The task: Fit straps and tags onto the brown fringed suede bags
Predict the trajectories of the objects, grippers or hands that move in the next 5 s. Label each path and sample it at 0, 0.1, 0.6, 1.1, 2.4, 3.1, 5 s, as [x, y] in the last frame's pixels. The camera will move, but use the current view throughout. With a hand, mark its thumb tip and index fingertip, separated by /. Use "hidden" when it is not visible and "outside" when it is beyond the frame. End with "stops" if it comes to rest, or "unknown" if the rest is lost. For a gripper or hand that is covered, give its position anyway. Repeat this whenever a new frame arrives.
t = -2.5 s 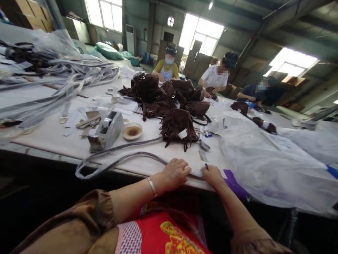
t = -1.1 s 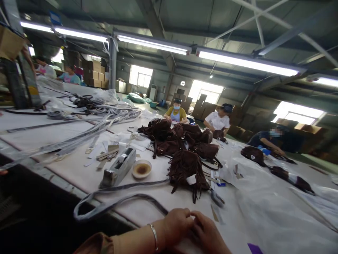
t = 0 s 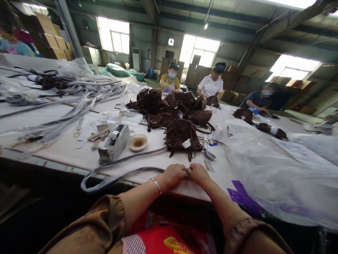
plastic-wrapped shoulder strap: [124, 174] [124, 176] [126, 176] [119, 185] [109, 186] [176, 176] hidden
left hand: [184, 176]/[183, 176] [185, 175]/[184, 175] [180, 176]/[178, 175] [181, 182]/[180, 176] [178, 180]/[178, 176] [170, 178]/[172, 176] unknown
right hand: [188, 170]/[189, 174] [188, 168]/[188, 174] [186, 170]/[187, 174] [185, 172]/[183, 175] [182, 170]/[180, 172] [178, 171]/[178, 174] unknown

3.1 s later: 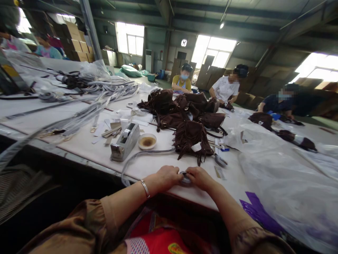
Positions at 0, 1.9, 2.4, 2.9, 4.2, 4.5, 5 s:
plastic-wrapped shoulder strap: [184, 179] hidden [187, 168] [189, 167] [185, 171] [183, 176] [181, 172]

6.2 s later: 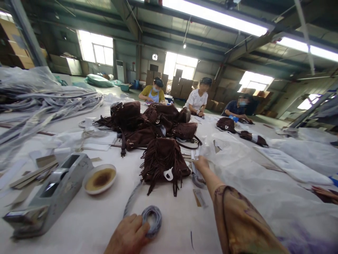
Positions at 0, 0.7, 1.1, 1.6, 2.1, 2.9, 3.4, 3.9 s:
plastic-wrapped shoulder strap: [151, 219] [152, 221] [150, 214] [143, 212] [149, 217] [155, 234] [154, 233] [152, 253]
brown and white cardboard strip: [195, 155] [188, 213] [179, 221] [156, 225] [148, 220] [154, 241] [151, 248] [153, 249]
left hand: [146, 232]/[148, 230] [147, 238]/[148, 235] [147, 229]/[145, 233] [135, 220]/[137, 224] [144, 231]/[144, 235] [153, 247]/outside [151, 244]/[142, 252] outside
right hand: [195, 161]/[196, 160] [195, 229]/[196, 228] [184, 235]/[185, 247] [163, 240]/[164, 251] [149, 240]/[147, 239] [154, 246]/[156, 237] outside [156, 249]/outside

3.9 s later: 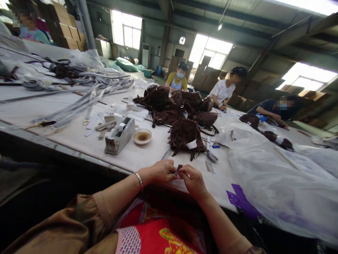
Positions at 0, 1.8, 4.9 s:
left hand: [176, 177]/[175, 178] [185, 179]/[181, 181] unknown
right hand: [181, 171]/[178, 176] [183, 174]/[185, 176] [96, 144]/[101, 147]

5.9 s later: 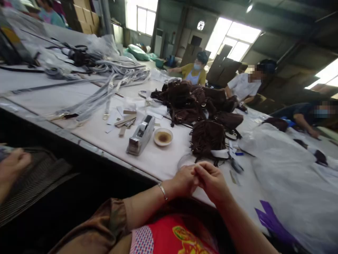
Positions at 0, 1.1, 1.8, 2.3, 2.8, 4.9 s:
plastic-wrapped shoulder strap: [186, 162] [191, 168] [190, 161] [195, 160] [195, 157] [247, 123]
brown and white cardboard strip: hidden [202, 180] [204, 172] [212, 172] [219, 172] hidden
left hand: [201, 184]/[199, 181] [201, 182]/[200, 182] [205, 175]/[203, 178] [215, 175]/[211, 180] [220, 182]/[220, 181] [217, 128]/[217, 130]
right hand: [194, 167]/[193, 172] [202, 180]/[205, 190] [206, 176]/[204, 182] [210, 175]/[210, 182] [221, 179]/[212, 177] [245, 128]/[242, 127]

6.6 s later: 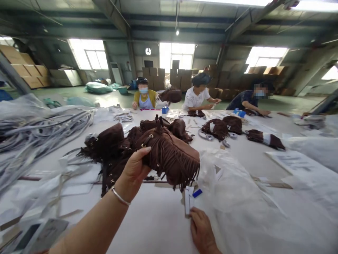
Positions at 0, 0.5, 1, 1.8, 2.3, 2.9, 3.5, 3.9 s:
brown fringed suede drawstring bag: [172, 157] [148, 227] [159, 237] [164, 221] [155, 218] [156, 220] [169, 218] [147, 208]
left hand: [152, 148]/[154, 140] outside outside outside outside outside outside/[139, 241] [108, 245]/[117, 229]
right hand: [195, 222]/[188, 215] [194, 248]/[192, 237] outside outside outside/[149, 225] outside outside outside

